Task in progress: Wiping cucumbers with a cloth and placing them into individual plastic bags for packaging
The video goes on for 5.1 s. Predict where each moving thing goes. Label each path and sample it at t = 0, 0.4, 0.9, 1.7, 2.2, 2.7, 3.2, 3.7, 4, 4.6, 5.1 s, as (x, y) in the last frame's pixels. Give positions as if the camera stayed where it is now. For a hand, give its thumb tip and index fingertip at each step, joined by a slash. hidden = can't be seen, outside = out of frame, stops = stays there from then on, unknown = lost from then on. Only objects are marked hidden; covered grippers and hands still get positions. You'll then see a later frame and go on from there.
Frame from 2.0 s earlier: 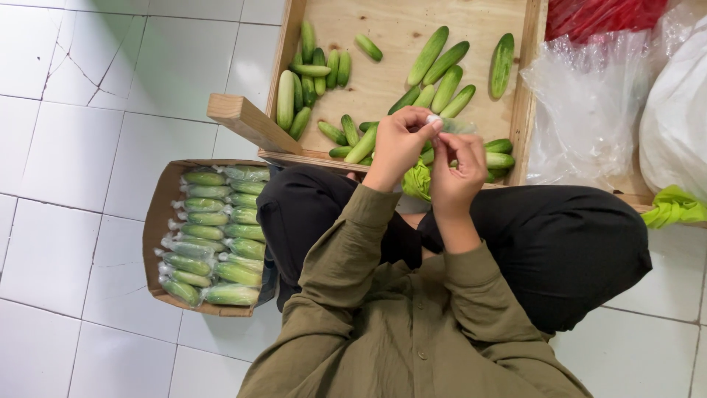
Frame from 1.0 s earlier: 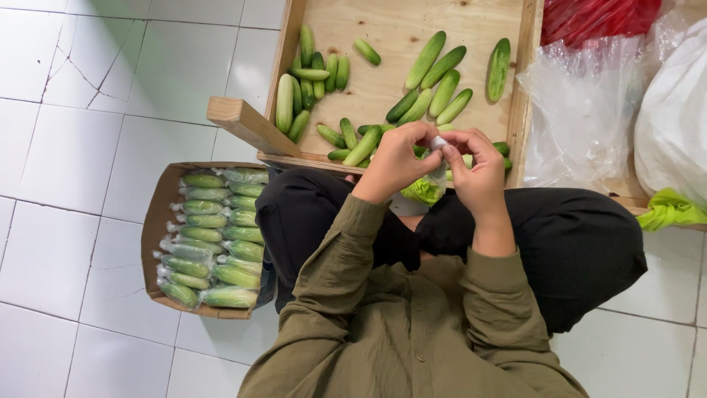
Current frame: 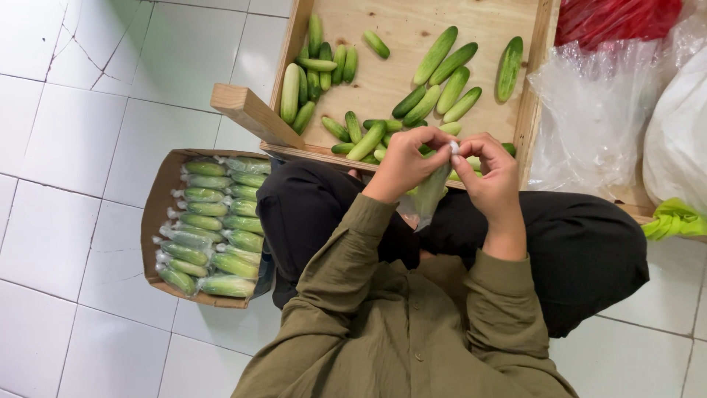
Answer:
cucumber in knotted plastic bag: (428, 193) (467, 185) (427, 198) (422, 194) (423, 198) (431, 193) (430, 191) (336, 163) (238, 206) (237, 244) (235, 254)
left hand: (454, 149)/(456, 141) (468, 161)/(466, 152) (449, 144)/(450, 136) (455, 158)/(459, 147) (456, 163)/(460, 151) (464, 161)/(470, 148) (459, 152)/(463, 133) (318, 127)/(315, 111) (222, 205)/(224, 198) (240, 269)/(223, 268) (240, 273)/(226, 273)
right hand: (451, 154)/(458, 155) (474, 150)/(481, 156) (454, 150)/(457, 155) (461, 152)/(460, 148) (459, 158)/(458, 157) (473, 148)/(468, 153) (476, 140)/(473, 140) (340, 188)/(335, 156) (249, 221)/(244, 211) (245, 249)/(247, 232) (249, 262)/(244, 246)

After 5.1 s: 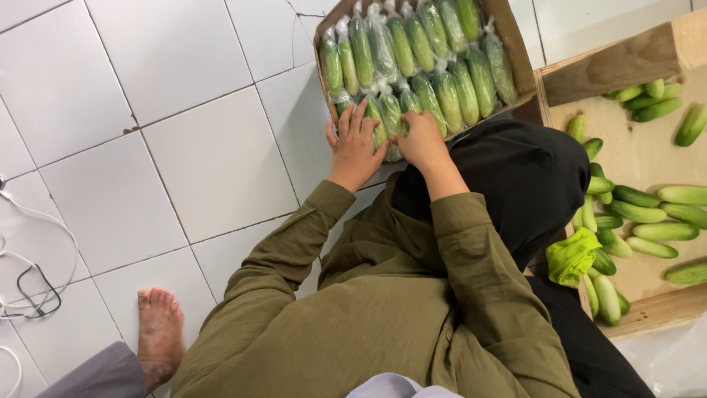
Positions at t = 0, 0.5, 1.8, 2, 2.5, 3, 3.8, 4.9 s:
lime green cloth: (571, 256) (571, 256) (602, 271) (648, 297) (651, 293) (640, 288) (651, 293) (668, 299)
pale green cucumber: (594, 185) (594, 185) (659, 233) (690, 280) outside (674, 300) outside outside
left hand: (383, 142)/(376, 129) (469, 156)/(471, 140) (617, 233)/(625, 208) (664, 275)/(649, 254) (670, 276)/(660, 280) (677, 298)/(657, 292) (697, 263)/(697, 246) outside
right hand: (392, 139)/(402, 121) (522, 145)/(539, 125) (610, 277)/(614, 280) (669, 313)/(677, 305) (669, 286)/(688, 295) (688, 289)/(661, 283) (698, 293)/(681, 282) outside

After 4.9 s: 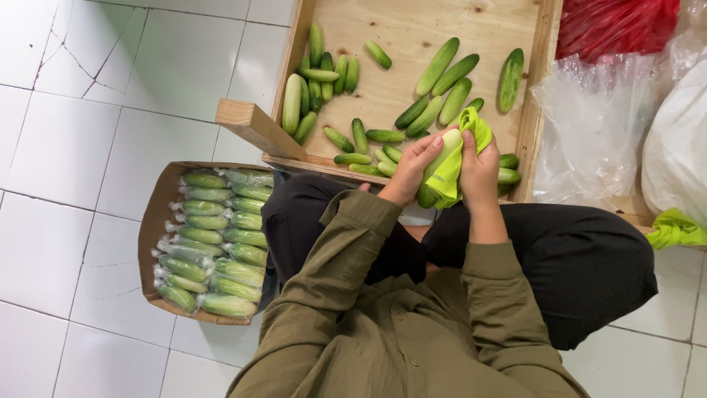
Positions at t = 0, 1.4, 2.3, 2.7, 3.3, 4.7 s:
lime green cloth: (455, 158) (465, 160) (423, 167) (444, 147) (416, 165) (425, 152)
pale green cucumber: (440, 160) (446, 170) (416, 137) (432, 156) (408, 138) (421, 134)
left hand: (443, 135)/(456, 125) (460, 158)/(457, 146) (398, 122)/(409, 119) (431, 136)/(441, 138) (395, 121)/(403, 118) (414, 118)/(418, 122)
right hand: (469, 131)/(468, 127) (476, 146)/(474, 146) (420, 164)/(435, 134) (446, 130)/(453, 120) (412, 154)/(422, 139) (416, 144)/(434, 122)

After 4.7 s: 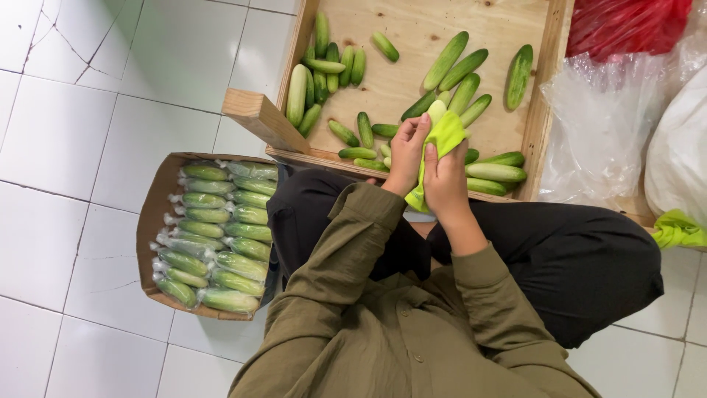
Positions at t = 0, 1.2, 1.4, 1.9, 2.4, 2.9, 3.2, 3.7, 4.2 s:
lime green cloth: (439, 149) (448, 138) (453, 127) (427, 153) (449, 136) (449, 131) (428, 155) (458, 130) (456, 129)
pale green cucumber: (433, 130) (437, 136) (440, 146) (418, 126) (436, 141) (435, 138) (421, 124) (445, 147) (438, 138)
left hand: (425, 114)/(429, 118) (431, 118)/(437, 123) (444, 122)/(448, 128) (402, 110)/(411, 113) (431, 116)/(436, 128) (426, 116)/(431, 124) (409, 107)/(417, 112) (450, 124)/(454, 128) (431, 120)/(439, 128)
right hand: (430, 141)/(448, 119) (437, 131)/(458, 106) (458, 110)/(463, 98) (411, 158)/(433, 131) (437, 128)/(458, 108) (447, 118)/(453, 107) (416, 160)/(429, 137) (461, 114)/(469, 104) (446, 126)/(464, 106)

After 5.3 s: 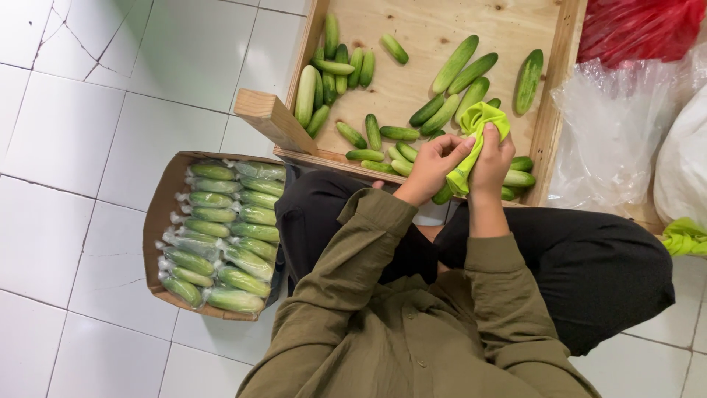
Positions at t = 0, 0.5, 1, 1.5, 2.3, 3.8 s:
lime green cloth: (475, 137) (477, 137) (442, 169) (475, 135) (463, 140) (444, 161)
pale green cucumber: (458, 164) (462, 164) (436, 132) (461, 150) (448, 154) (442, 138)
left hand: (472, 139)/(472, 146) (474, 139)/(475, 143) (417, 116)/(426, 125) (468, 137)/(469, 136) (450, 125)/(454, 130) (431, 122)/(433, 124)
right hand: (485, 124)/(480, 121) (494, 129)/(482, 129) (430, 173)/(452, 148) (488, 117)/(488, 113) (455, 131)/(474, 118) (428, 165)/(454, 141)

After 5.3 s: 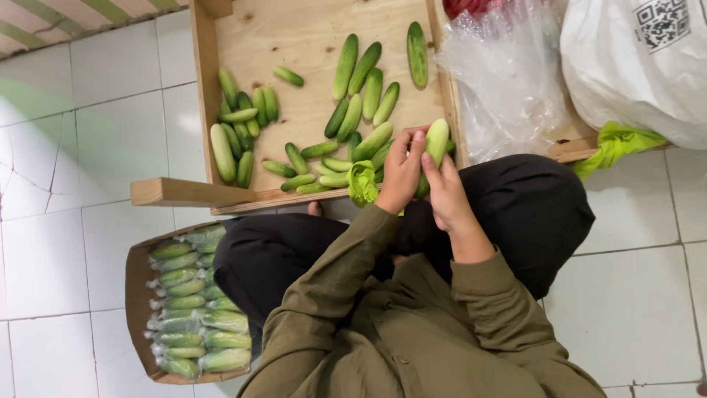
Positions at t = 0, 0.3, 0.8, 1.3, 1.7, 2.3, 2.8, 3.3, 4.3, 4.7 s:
pale green cucumber: (433, 153) (453, 172) (459, 161) (453, 163) (460, 168) (459, 169) (434, 177) (435, 180) (392, 191) (383, 160)
clear plastic bag: hidden hidden (480, 85) (497, 80) (446, 65) (371, 109) (355, 136) (332, 132) (304, 150) (290, 145)
left hand: (420, 132)/(430, 127) (454, 114)/(452, 106) (468, 84)/(456, 68) (479, 62)/(479, 35) (414, 30)/(408, 12) (336, 123)/(347, 95) (357, 167)/(339, 141) (314, 169)/(302, 147) (274, 144)/(280, 120) (293, 152)/(283, 141)
right hand: (428, 151)/(424, 145) (448, 169)/(447, 168) (452, 160)/(452, 154) (449, 159)/(447, 154) (454, 162)/(453, 162) (424, 171)/(445, 166) (397, 183)/(422, 169) (396, 188)/(420, 170) (364, 208)/(376, 193) (371, 184)/(382, 148)

